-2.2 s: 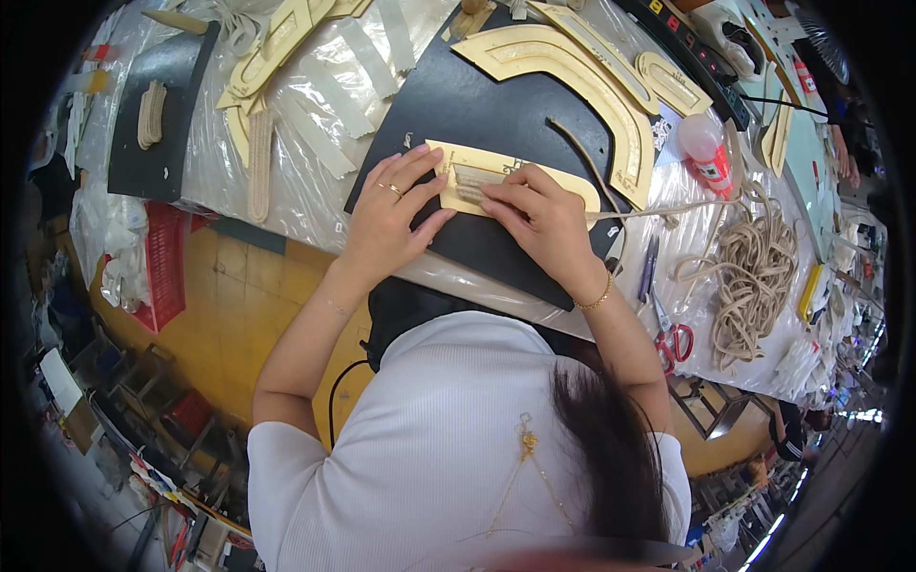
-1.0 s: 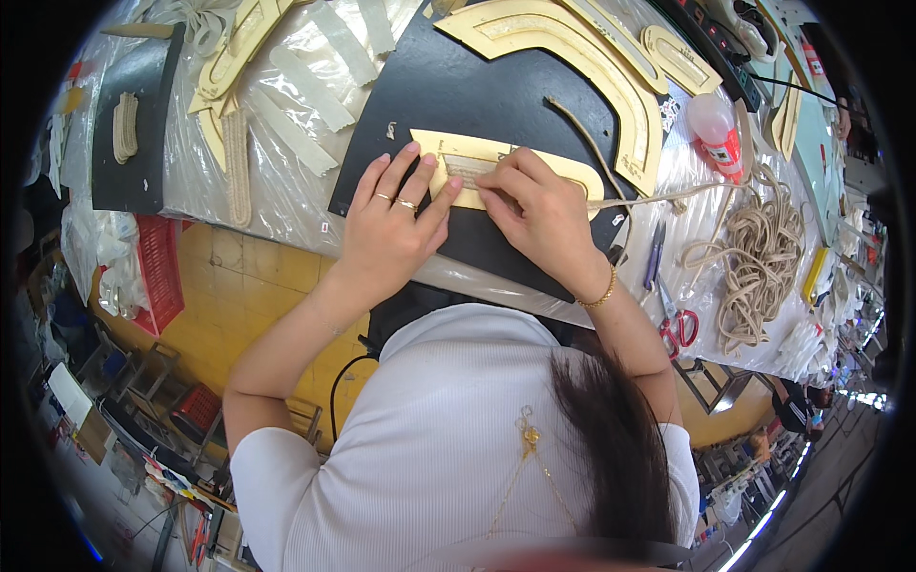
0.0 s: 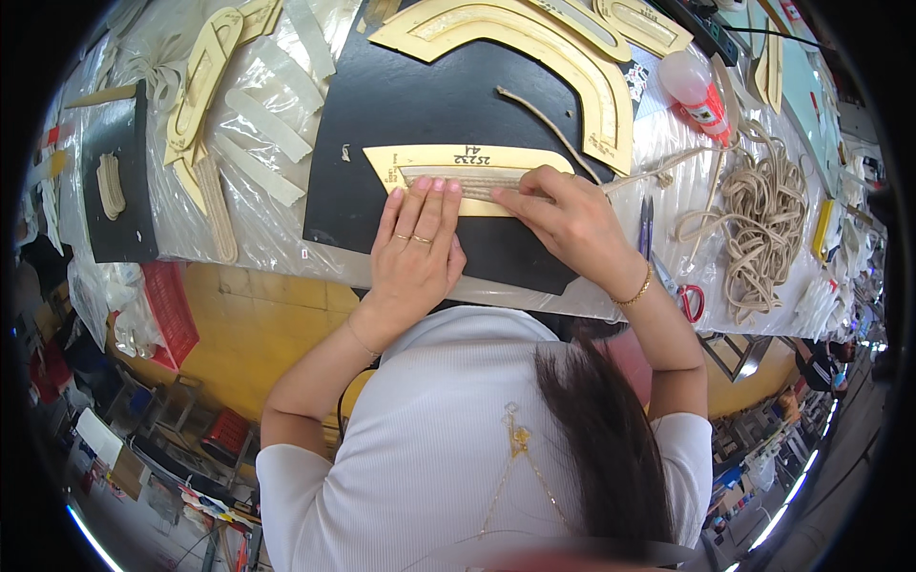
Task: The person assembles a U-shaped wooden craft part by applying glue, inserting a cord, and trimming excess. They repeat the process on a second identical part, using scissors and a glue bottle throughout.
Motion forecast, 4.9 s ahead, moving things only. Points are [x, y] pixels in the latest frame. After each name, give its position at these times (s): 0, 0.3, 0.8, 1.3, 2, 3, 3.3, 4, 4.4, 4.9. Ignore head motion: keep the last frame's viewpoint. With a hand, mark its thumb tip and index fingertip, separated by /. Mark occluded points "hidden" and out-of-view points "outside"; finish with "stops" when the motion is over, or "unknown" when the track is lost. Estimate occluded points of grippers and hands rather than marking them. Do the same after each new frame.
yellow oblong slotted template: [469, 180] [468, 181] [466, 181] [466, 181] [468, 180] [452, 184] [456, 175] [494, 154] [506, 160] [521, 175]
beige coiled cord piece: [475, 187] [475, 188] [468, 188] [469, 183] [469, 183] [450, 182] [453, 175] [492, 153] [506, 150] [515, 174]
left hand: [444, 237]/[454, 183] [444, 237]/[455, 186] [469, 241]/[489, 198] [497, 237]/[508, 191] [508, 238]/[530, 193] [493, 257]/[511, 215] [493, 251]/[510, 217] [486, 262]/[495, 222] [483, 258]/[494, 226] [460, 264]/[470, 235]
right hand: [522, 214]/[500, 195] [517, 210]/[507, 193] [523, 214]/[507, 194] [549, 207]/[554, 186] [544, 195]/[554, 193] [531, 215]/[530, 210] [525, 210]/[525, 201] [515, 234]/[525, 219] [506, 226]/[504, 214] [496, 224]/[511, 207]

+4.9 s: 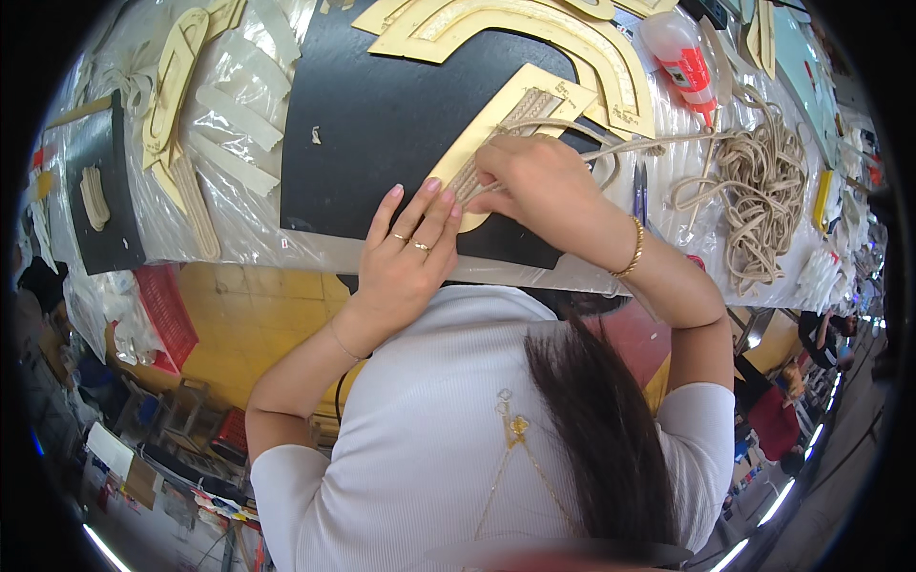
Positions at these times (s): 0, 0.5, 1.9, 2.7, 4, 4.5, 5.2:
yellow oblong slotted template: [504, 146] [498, 143] [481, 154] [478, 160] [468, 162] [473, 163] [486, 162]
beige coiled cord piece: [497, 144] [492, 145] [480, 154] [463, 168] [465, 163] [473, 160] [485, 160]
hammer with wooden handle: [636, 279] [636, 279] [636, 279] [636, 279] [636, 279] [636, 279] [625, 254]
left hand: [446, 243]/[454, 211] [451, 243]/[458, 210] [419, 218]/[425, 192] [420, 224]/[439, 189] [478, 222]/[485, 175] [504, 211]/[505, 164] [467, 218]/[474, 176]
right hand: [480, 198]/[494, 179] [487, 178]/[501, 164] unknown

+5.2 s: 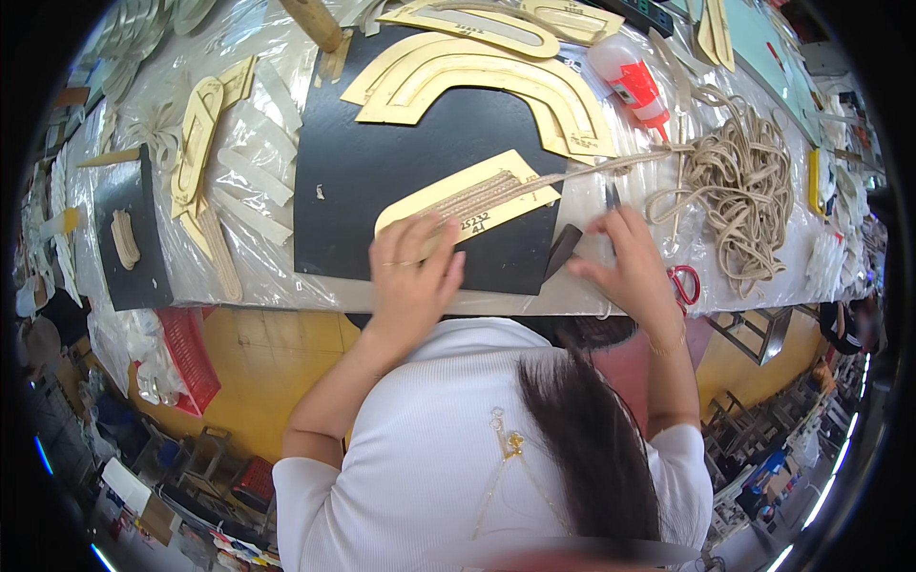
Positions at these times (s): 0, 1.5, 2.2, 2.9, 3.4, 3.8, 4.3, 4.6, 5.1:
hammer with wooden handle: [587, 265] [471, 229] [496, 239] [547, 243] [581, 215] [607, 207] [568, 203] [544, 205] [501, 226]
left hand: [456, 257]/[456, 218] [407, 235]/[374, 211] [398, 242]/[382, 208] [434, 237]/[413, 207] [436, 233]/[422, 208] [434, 233]/[419, 209] [434, 231]/[419, 207] [434, 232]/[417, 208] [432, 235]/[410, 210]
right hand: [574, 260]/[591, 226] [474, 245]/[421, 214] [495, 263]/[451, 225] [538, 255]/[523, 209] [571, 243]/[568, 195] [580, 233]/[578, 184] [568, 234]/[554, 179] [544, 235]/[527, 183] [513, 244]/[479, 192]

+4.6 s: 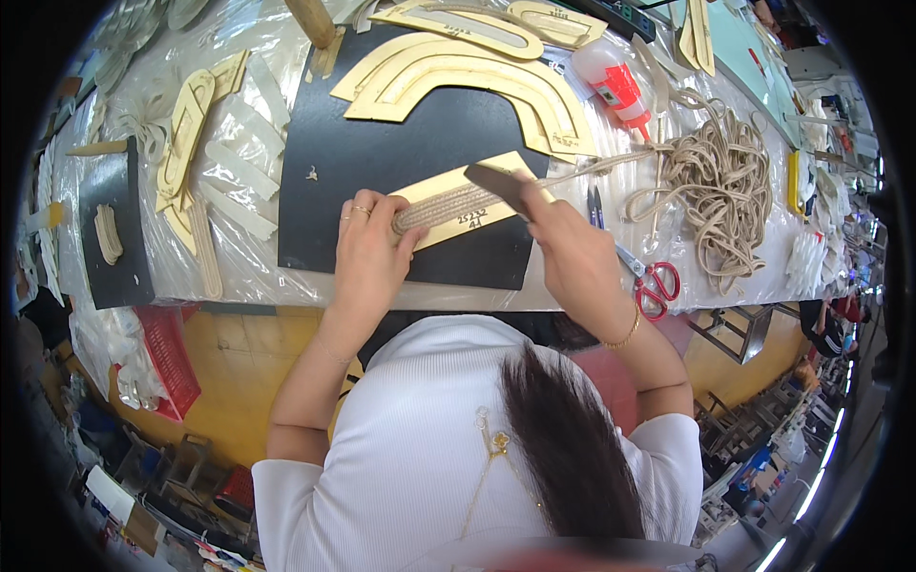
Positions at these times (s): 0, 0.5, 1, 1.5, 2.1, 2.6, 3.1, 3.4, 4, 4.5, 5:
yellow oblong slotted template: [462, 202] [464, 201] [468, 201] [466, 201] [466, 200] [485, 191] [473, 198] [467, 198] [477, 196] [481, 206] [485, 207]
beige coiled cord piece: [457, 203] [457, 203] [457, 203] [457, 203] [457, 203] [457, 203] [457, 203] [457, 203] [455, 199] [432, 180] [452, 180]
hammer with wooden handle: [527, 200] [483, 221] [551, 237] [543, 227] [511, 232] [562, 203] [591, 266] [602, 278] stops
left hand: [418, 229]/[402, 205] [415, 232]/[395, 207] [429, 228]/[416, 194] [410, 238]/[392, 196] [409, 243]/[392, 195] [458, 224]/[449, 184] [410, 237]/[393, 199] [407, 236]/[390, 207] [421, 228]/[400, 206] [401, 204]/[385, 193] [465, 180]/[449, 150]
right hand: [527, 230]/[511, 178] [496, 239]/[464, 186] [528, 248]/[515, 199] [538, 249]/[523, 200] [512, 256]/[494, 211] [557, 219]/[544, 168] [578, 272]/[590, 245] [535, 278]/[549, 249] [445, 271]/[444, 233] [459, 271]/[458, 236] [644, 296]/[654, 268]

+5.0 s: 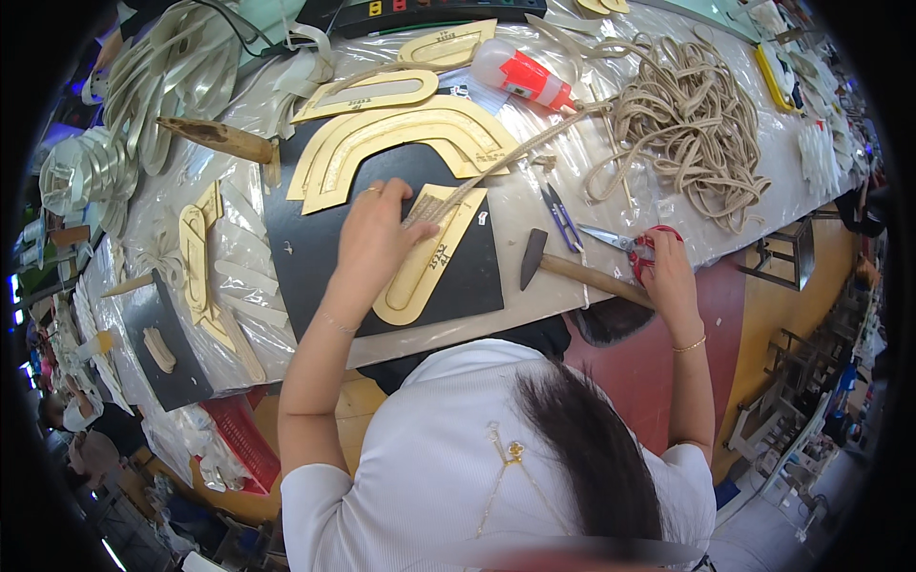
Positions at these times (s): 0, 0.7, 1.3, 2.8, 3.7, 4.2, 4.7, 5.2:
beige coiled cord piece: [409, 232] [407, 268] [412, 267] [403, 295] [359, 350] [357, 357] [345, 360] [342, 362]
red-handled scissors: [640, 249] [587, 281] [547, 253] [601, 254] stops
glue bottle with red label: [522, 76] [522, 76] [522, 76] [516, 71] [345, 131] [357, 135] [378, 127] [449, 137]
left hand: [424, 226]/[401, 205] [458, 237]/[459, 232] [464, 242]/[471, 235] [440, 253]/[439, 244] [425, 295]/[418, 287] [423, 303]/[418, 290] [413, 291]/[419, 285] [406, 291]/[413, 287]
right hand: [651, 266]/[650, 235] [585, 316]/[585, 277] [554, 298]/[536, 254] [525, 98]/[539, 42] [469, 106]/[353, 81] [452, 89]/[362, 79] [507, 72]/[373, 85] [614, 88]/[418, 76]

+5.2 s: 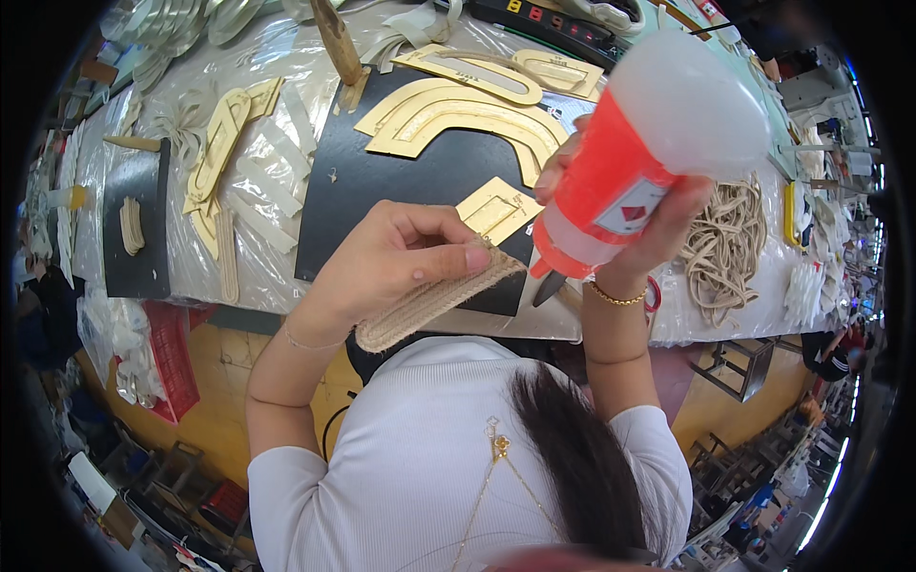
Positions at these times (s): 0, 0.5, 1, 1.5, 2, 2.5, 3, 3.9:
beige coiled cord piece: [435, 300] [438, 307] [456, 322] [256, 285] [199, 280] stops
glue bottle with red label: [641, 157] [636, 150] [649, 183] [629, 158] [626, 171] [576, 180] [563, 188] [566, 127]
left hand: [487, 260]/[483, 260] [492, 276]/[490, 270] [522, 304]/[517, 299] [262, 235]/[255, 235] [188, 243]/[186, 241] [401, 283]/[361, 228] [428, 293]/[398, 250] [409, 283]/[374, 228]
right hand: [733, 185]/[594, 93] [733, 198]/[610, 108] [731, 241]/[610, 124] [665, 188]/[638, 109] [654, 210]/[649, 121] [576, 207]/[588, 146] [552, 207]/[575, 160] [572, 133]/[573, 97]

